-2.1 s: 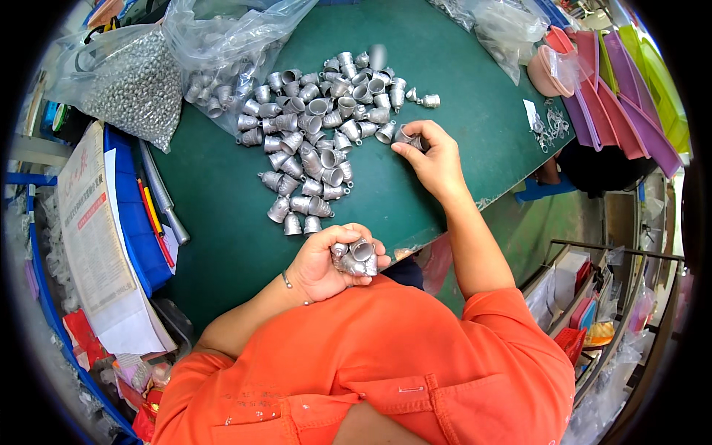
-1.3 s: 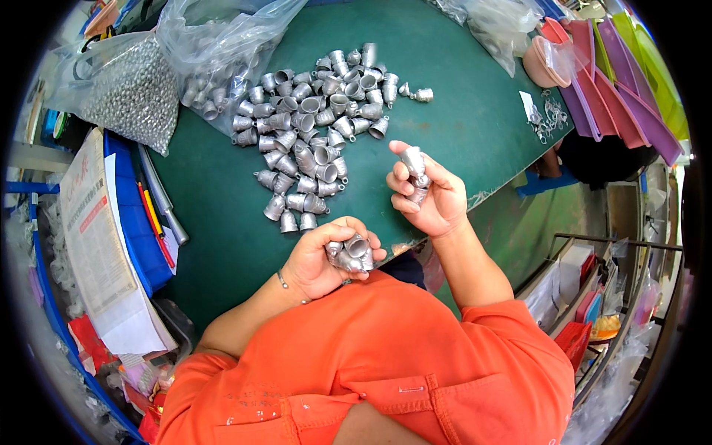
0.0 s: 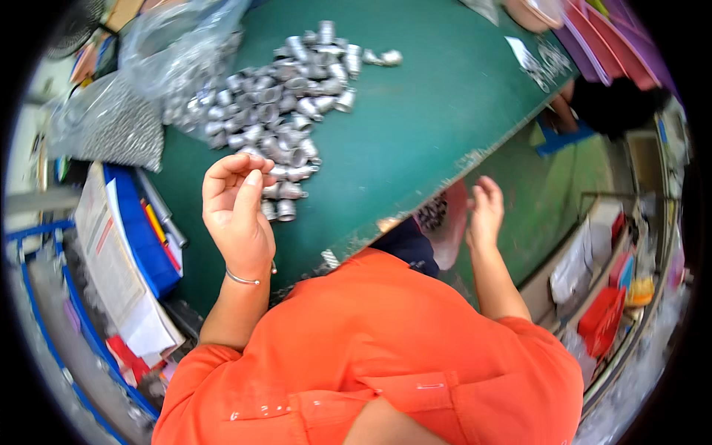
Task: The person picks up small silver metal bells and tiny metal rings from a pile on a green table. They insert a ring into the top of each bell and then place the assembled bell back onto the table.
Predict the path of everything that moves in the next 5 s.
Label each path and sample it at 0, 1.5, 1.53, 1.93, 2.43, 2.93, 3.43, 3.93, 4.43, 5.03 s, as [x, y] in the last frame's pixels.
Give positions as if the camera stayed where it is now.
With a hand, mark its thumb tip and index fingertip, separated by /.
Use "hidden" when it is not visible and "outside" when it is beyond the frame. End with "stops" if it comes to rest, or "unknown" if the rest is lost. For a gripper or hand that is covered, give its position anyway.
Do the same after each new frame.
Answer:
silver bell: hidden [352, 179] [355, 179] [320, 249] [317, 250] stops
silver bell: hidden [302, 152] [302, 152] [307, 152] [333, 162] [332, 166] [330, 170] hidden hidden [345, 209]
silver bell: hidden [286, 144] [286, 144] [286, 144] [286, 144] [288, 143] [307, 148] [318, 245] stops
silver bell: hidden [294, 169] [294, 169] [294, 169] [294, 169] [294, 169] [294, 169] [294, 169] [314, 179] [329, 174]
left hand: [252, 174]/[245, 159] [315, 225]/[324, 221] [313, 225]/[325, 221] [325, 224]/[336, 230] [324, 228]/[330, 232] [325, 227]/[330, 232] [324, 227]/[329, 230] [308, 210]/[331, 218] [320, 224]/[326, 228] [320, 225]/[329, 229]
right hand: [478, 186]/[481, 178] [362, 172]/[338, 155] [362, 173]/[338, 156] [322, 159]/[314, 142] [342, 173]/[340, 145] [309, 146]/[296, 132] [331, 131]/[309, 117] [315, 180]/[314, 179] [335, 182]/[324, 165] [352, 158]/[332, 188]

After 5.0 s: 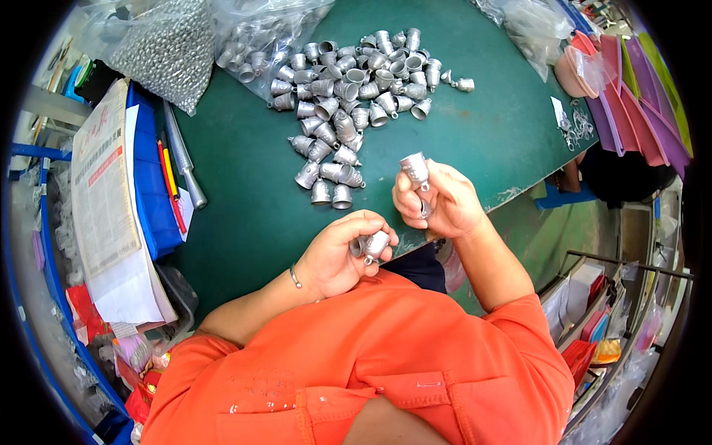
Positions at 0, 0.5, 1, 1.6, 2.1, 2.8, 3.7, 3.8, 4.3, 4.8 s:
silver bell: [424, 207] [415, 189] [407, 172] [403, 155] [399, 142] hidden [416, 153] [403, 184] [411, 171] hidden
silver bell: [415, 169] [366, 238] [368, 238] [367, 238] [367, 237] [365, 228] [369, 233] [367, 226] hidden hidden
silver bell: [350, 177] [350, 177] [377, 175] [375, 220] hidden hidden hidden hidden hidden hidden
silver bell: hidden [344, 128] [344, 128] [344, 128] [377, 141] [417, 167] hidden hidden hidden hidden
silver bell: hidden hidden [341, 145] [341, 145] [341, 145] [341, 145] [383, 219] [382, 217] [370, 218] hidden
left hand: [373, 220]/[381, 226] [368, 210]/[388, 229] [370, 213]/[389, 227] [360, 199]/[397, 215] [375, 216]/[391, 219] [366, 203]/[390, 215] [371, 209]/[396, 208] [363, 198]/[397, 207] [349, 195]/[385, 199] [388, 235]/[381, 210]
right hand: [432, 161]/[406, 185] [361, 166]/[354, 158] [381, 191]/[386, 151] [381, 182]/[380, 186] [374, 156]/[378, 125] [426, 143]/[401, 165] [430, 130]/[404, 160] [416, 147]/[396, 187] [428, 155]/[403, 159] [382, 176]/[349, 183]

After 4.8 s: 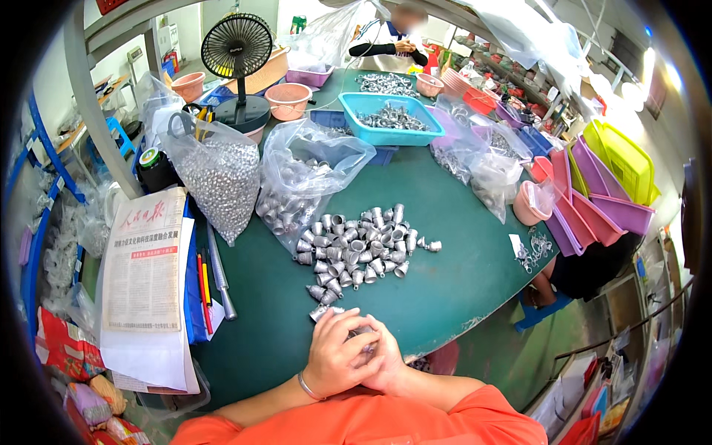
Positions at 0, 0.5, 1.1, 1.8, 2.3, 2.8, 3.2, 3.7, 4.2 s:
silver bell: [353, 320] [353, 320] [353, 320] [362, 320] [378, 314] [375, 313] [340, 215] hidden hidden
silver bell: [337, 311] [337, 311] [337, 311] [337, 311] [337, 311] [337, 311] [337, 311] [337, 310] [362, 313]
left hand: [377, 354]/[373, 336] [338, 339]/[338, 317] [385, 381]/[388, 378] [389, 381]/[393, 384] [375, 355]/[381, 355] [375, 358]/[379, 357] stops
right hand: [373, 316]/[349, 320] [481, 324]/[464, 312] [481, 328]/[486, 323] [360, 329]/[374, 305] [380, 325]/[391, 290] [382, 320]/[383, 298] [355, 199]/[342, 203] [346, 317]/[337, 309] [368, 318]/[363, 285]

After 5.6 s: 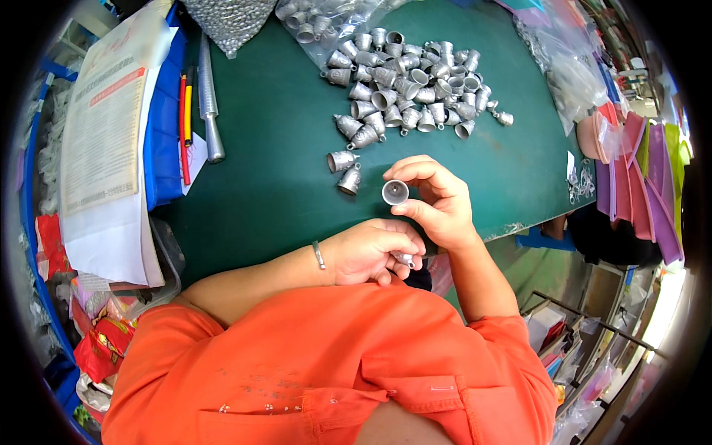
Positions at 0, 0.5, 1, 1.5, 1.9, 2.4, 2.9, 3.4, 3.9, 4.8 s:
silver bell: [395, 192] [424, 182] [441, 182] [416, 177] [413, 175] [409, 173] [405, 170] [439, 186] [445, 186] [456, 186]
silver bell: [349, 180] [349, 180] [349, 180] [393, 183] [430, 174] [398, 249] [397, 249] [405, 241] [387, 252] [386, 246]
silver bell: [340, 161] [340, 161] [340, 161] [340, 161] [340, 161] [340, 161] [377, 172] [394, 222] [408, 253] [403, 245]
silver bell: [364, 137] [364, 137] [364, 137] [364, 137] [364, 137] [364, 137] [364, 137] [364, 137] [384, 147] [438, 166]
left hand: [414, 244]/[419, 250] [411, 246]/[417, 250] [415, 247]/[419, 251] [412, 247]/[418, 251] [409, 238]/[415, 245] [413, 226]/[418, 240] [413, 230]/[416, 239] [398, 200]/[417, 231] [408, 233]/[413, 234] [394, 199]/[410, 228]
right hand: [393, 210]/[398, 180] [444, 171]/[411, 157] [418, 203]/[425, 189] [391, 201]/[388, 171] [443, 158]/[417, 161] [393, 181]/[388, 170] [375, 189]/[371, 159] [409, 198]/[401, 189] [380, 160]/[390, 144] [459, 160]/[420, 150]

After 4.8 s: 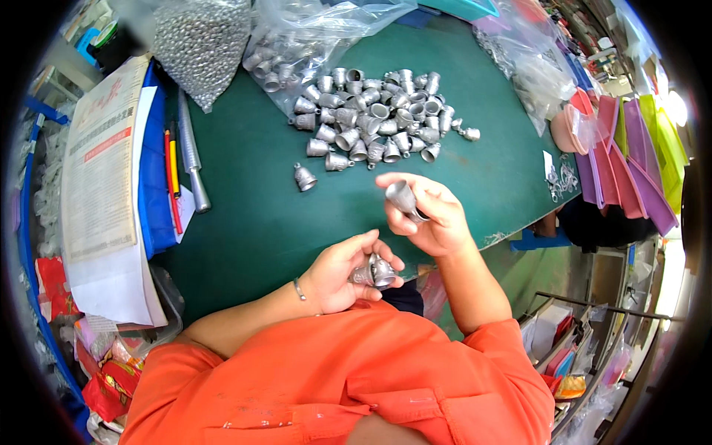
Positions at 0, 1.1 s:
silver bell: [375, 152] [398, 176]
left hand: [370, 229]/[388, 255] [374, 248]/[383, 252]
right hand: [422, 186]/[384, 182] [419, 172]/[383, 160]

